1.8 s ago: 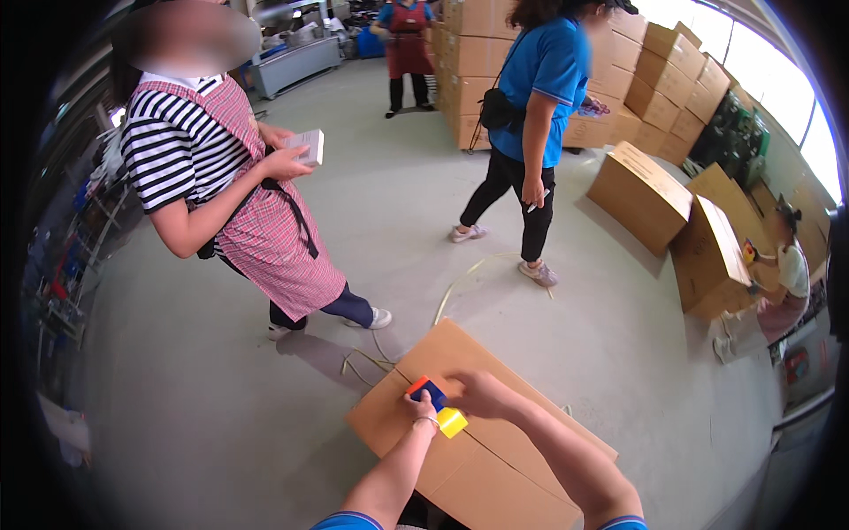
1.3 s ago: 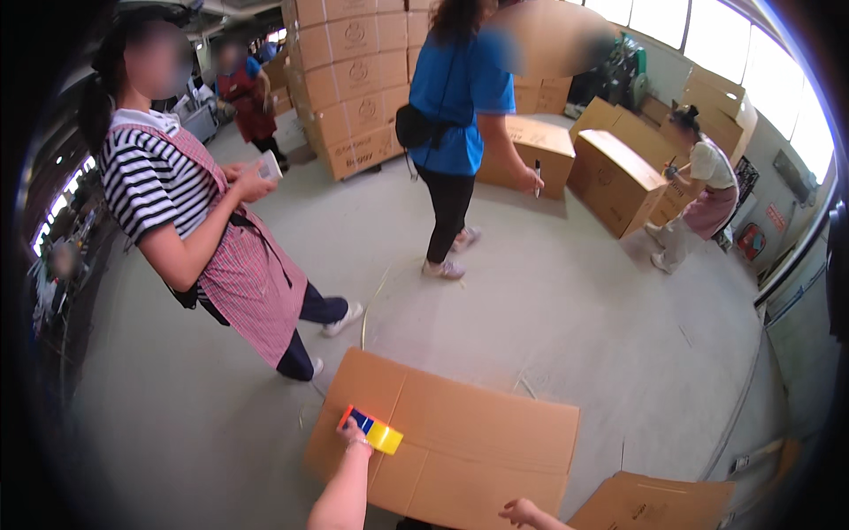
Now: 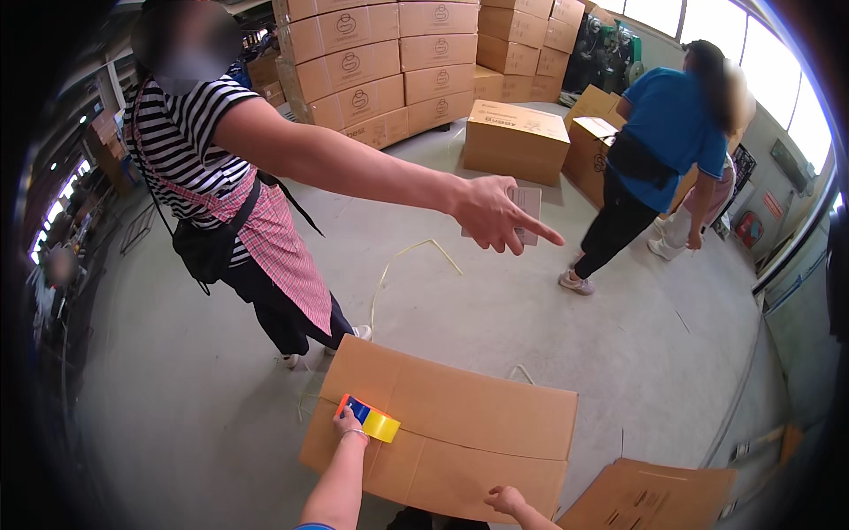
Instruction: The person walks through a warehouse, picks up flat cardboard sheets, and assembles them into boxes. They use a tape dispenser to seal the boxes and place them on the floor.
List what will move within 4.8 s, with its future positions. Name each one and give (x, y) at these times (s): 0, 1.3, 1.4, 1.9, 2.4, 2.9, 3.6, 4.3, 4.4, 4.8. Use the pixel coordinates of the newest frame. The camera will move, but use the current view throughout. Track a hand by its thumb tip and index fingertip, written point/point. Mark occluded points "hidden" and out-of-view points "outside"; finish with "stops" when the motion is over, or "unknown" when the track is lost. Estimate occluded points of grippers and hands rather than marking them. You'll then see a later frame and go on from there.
blue and orange tape dispenser with yellow roll: (365, 417) (375, 414) (373, 416) (363, 417) (521, 456) (519, 454) (585, 464) (577, 508) (575, 508) (569, 495)
brown cardboard box: (444, 437) (444, 437) (444, 437) (444, 437) (444, 437) (444, 437) (456, 437) (475, 437) stops
left hand: (345, 404)/(344, 409) (362, 406)/(357, 416) (362, 408)/(359, 414) (339, 421)/(337, 397) (339, 424)/(338, 398) (459, 443)/(460, 417) unknown
right hand: (484, 502)/(490, 494) (388, 412)/(402, 403) (373, 408)/(394, 399) (361, 410)/(382, 414) (519, 456)/(534, 451) (515, 457)/(531, 455) (581, 468)/(589, 468) (577, 522)/(584, 514) (575, 523)/(582, 513) (570, 510)/(573, 505)

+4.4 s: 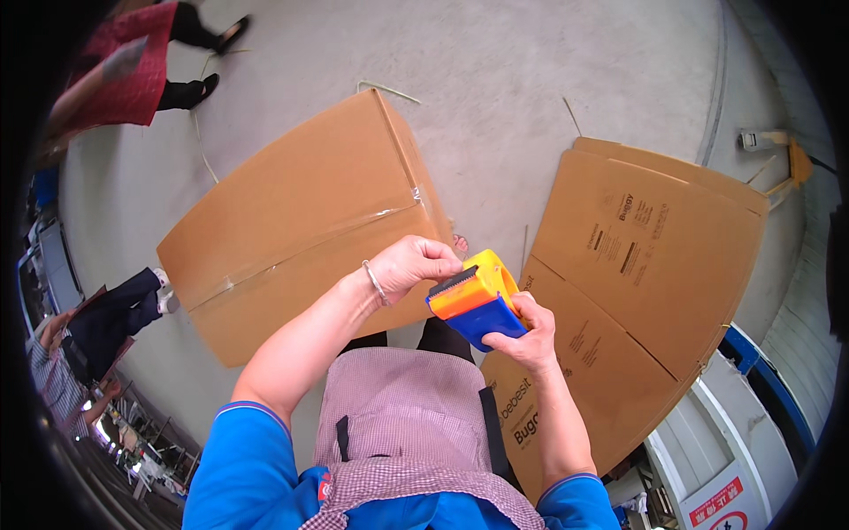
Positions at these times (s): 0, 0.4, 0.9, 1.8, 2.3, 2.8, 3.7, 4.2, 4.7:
blue and orange tape dispenser with yellow roll: (478, 303) (452, 286) (435, 247) (479, 375) (460, 318) (455, 308) (461, 352) (435, 394) (376, 456)
brown cardboard box: (305, 238) (305, 238) (305, 238) (339, 242) (342, 221) (307, 212) (306, 219) (322, 225) (345, 339)
left hand: (457, 265)/(462, 270) (416, 211)/(417, 215) (361, 74)/(357, 71) (406, 153)/(413, 113) (456, 300)/(449, 284) (443, 244)/(460, 229) (201, 317)/(186, 326) (253, 353)/(267, 350) (330, 432)/(347, 423)
right hand: (483, 337)/(499, 305) (456, 322)/(476, 295) (432, 256)/(452, 262) (474, 381)/(488, 374) (436, 316)/(454, 321) (436, 321)/(459, 318) (452, 353)/(476, 357) (427, 401)/(451, 395) (378, 475)/(389, 456)

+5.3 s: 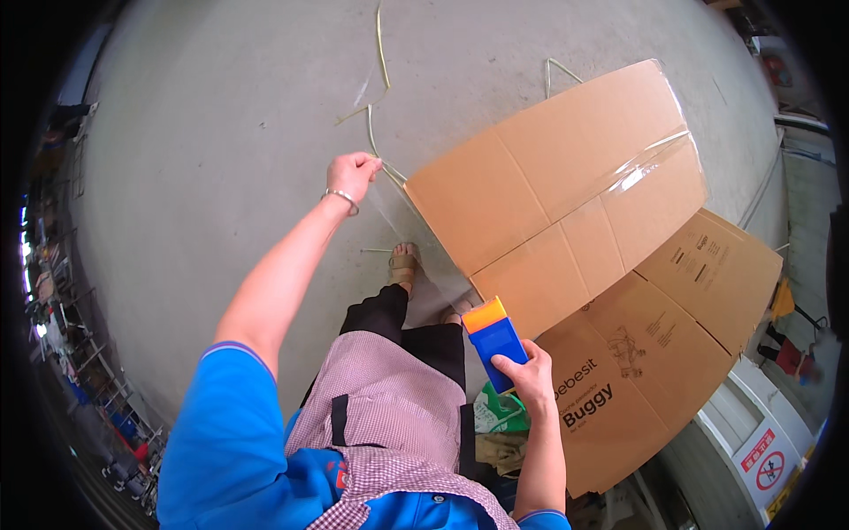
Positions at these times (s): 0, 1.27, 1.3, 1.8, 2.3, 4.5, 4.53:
blue and orange tape dispenser with yellow roll: (495, 343) (525, 400) (524, 398) (493, 359) (489, 416) (419, 399) (413, 403)
brown cardboard box: (557, 212) (557, 212) (557, 212) (557, 212) (549, 215) (265, 398) (260, 406)
left hand: (385, 168)/(386, 173) (448, 264)/(479, 214) (447, 265)/(478, 214) (452, 293)/(468, 272) (490, 296)/(489, 291) (94, 399)/(100, 367) (93, 397)/(100, 368)
right hand: (493, 359)/(503, 349) (523, 407)/(535, 401) (522, 405)/(533, 399) (489, 359)/(497, 368) (486, 414)/(494, 420) (409, 404)/(416, 404) (402, 412)/(413, 411)

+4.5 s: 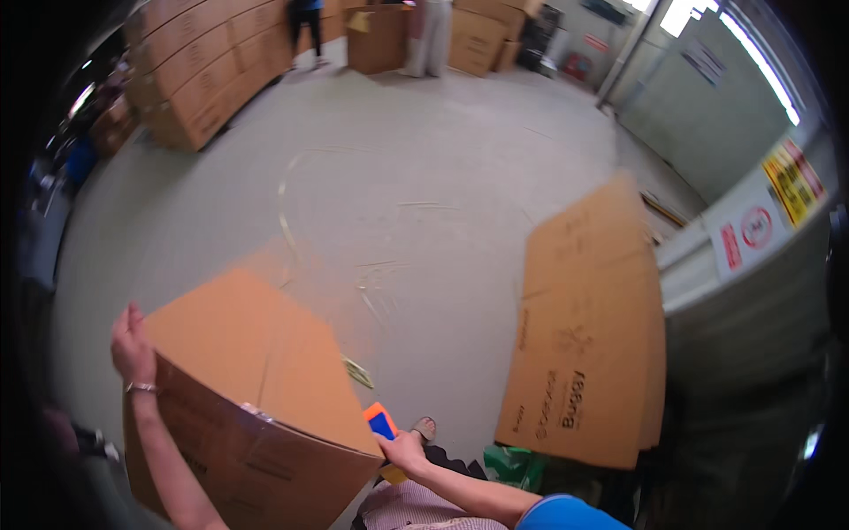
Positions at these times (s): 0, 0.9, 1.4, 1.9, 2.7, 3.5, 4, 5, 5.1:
blue and orange tape dispenser with yellow roll: (383, 431) (463, 431) (505, 447) (468, 426) (531, 462) (644, 447) (593, 445) (601, 463) (603, 461)
brown cardboard box: (245, 400) (202, 429) (178, 429) (331, 481) stops
brown cardboard box: (584, 331) (584, 331) (584, 331) (584, 331) (584, 331) (582, 333) (565, 316) (531, 329) (522, 332)
left hand: (132, 304)/(138, 312) (201, 444)/(182, 449) (194, 502)/(208, 513) (222, 522)/(228, 524) (582, 333)/(587, 324) (617, 359)/(618, 354) (592, 335)/(595, 334) (491, 238)/(492, 221) (466, 252)/(471, 235)
right hand: (374, 435)/(390, 446) (462, 433)/(468, 431) (502, 446)/(504, 448) (466, 426)/(475, 427) (529, 474)/(531, 468) (631, 448)/(644, 456) (572, 449)/(588, 448) (586, 474)/(594, 475) (588, 470)/(597, 471)

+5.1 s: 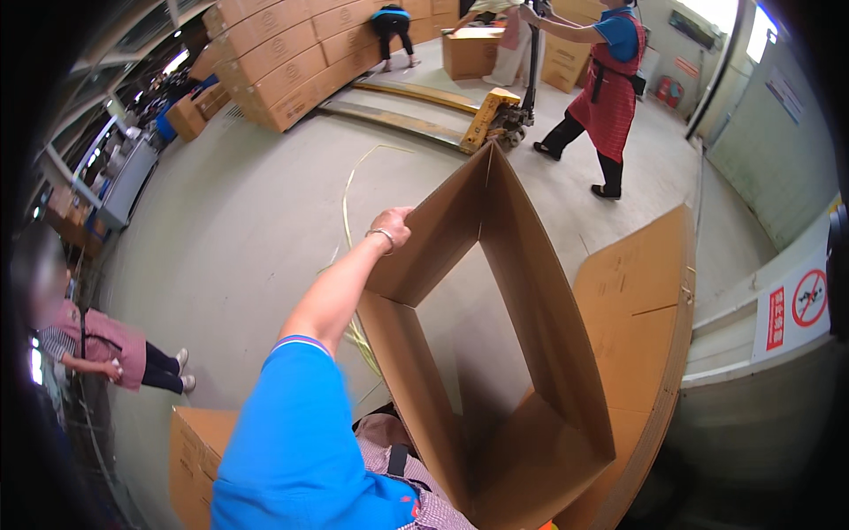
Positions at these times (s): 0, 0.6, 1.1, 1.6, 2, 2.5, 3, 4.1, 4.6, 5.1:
blue and orange tape dispenser with yellow roll: (548, 526) (573, 366) (545, 326) (467, 333) (472, 342) (460, 333) (371, 217) (418, 270) (424, 278) (426, 280)
brown cardboard box: (488, 338) (391, 328) (392, 324) (400, 326) (393, 338) (378, 328) (390, 306) (377, 313) stops
left hand: (402, 228)/(414, 211) (261, 309)/(264, 299) (287, 330)/(289, 320) (326, 354)/(321, 343) (320, 347)/(321, 342) (326, 412)/(322, 400) (368, 329)/(358, 307) (346, 336)/(343, 326) (376, 326)/(358, 307) unknown
right hand: (521, 529)/outside (549, 366)/(569, 369) (519, 331)/(537, 333) (455, 357)/(464, 341) (467, 367)/(470, 350) (458, 358)/(462, 342) (377, 250)/(377, 220) (411, 294)/(418, 275) (412, 301)/(422, 286) (416, 300)/(424, 283)

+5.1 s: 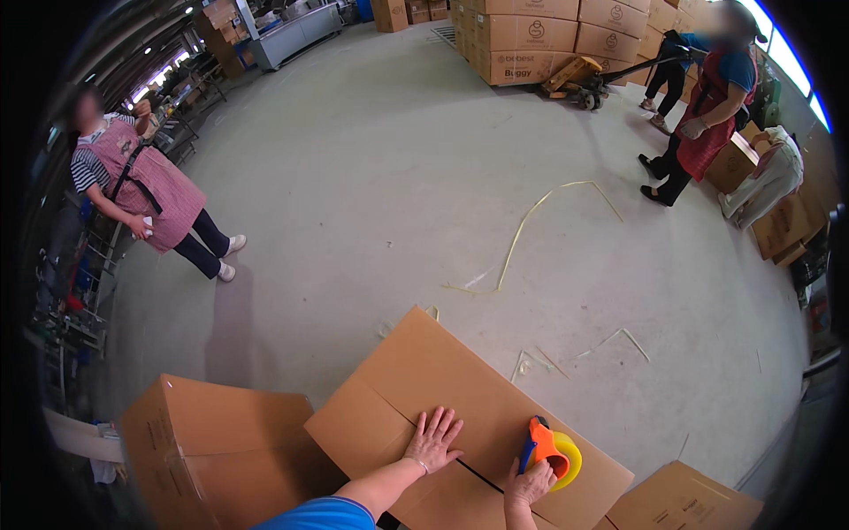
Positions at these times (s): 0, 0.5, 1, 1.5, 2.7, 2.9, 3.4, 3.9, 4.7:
blue and orange tape dispenser with yellow roll: (547, 454) (555, 444) (485, 467) (485, 468) (425, 425) (425, 424) (553, 513) (566, 515) outside
brown cardboard box: (464, 437) (462, 448) (455, 436) (455, 436) (455, 436) (455, 436) (485, 454) (511, 478) (522, 472)
right hand: (519, 463)/(542, 459) (531, 457)/(553, 454) (495, 476)/(497, 465) (493, 476)/(496, 467) (422, 428)/(445, 433) (423, 427)/(447, 433) (556, 520)/(569, 514) (555, 519)/(571, 519) outside

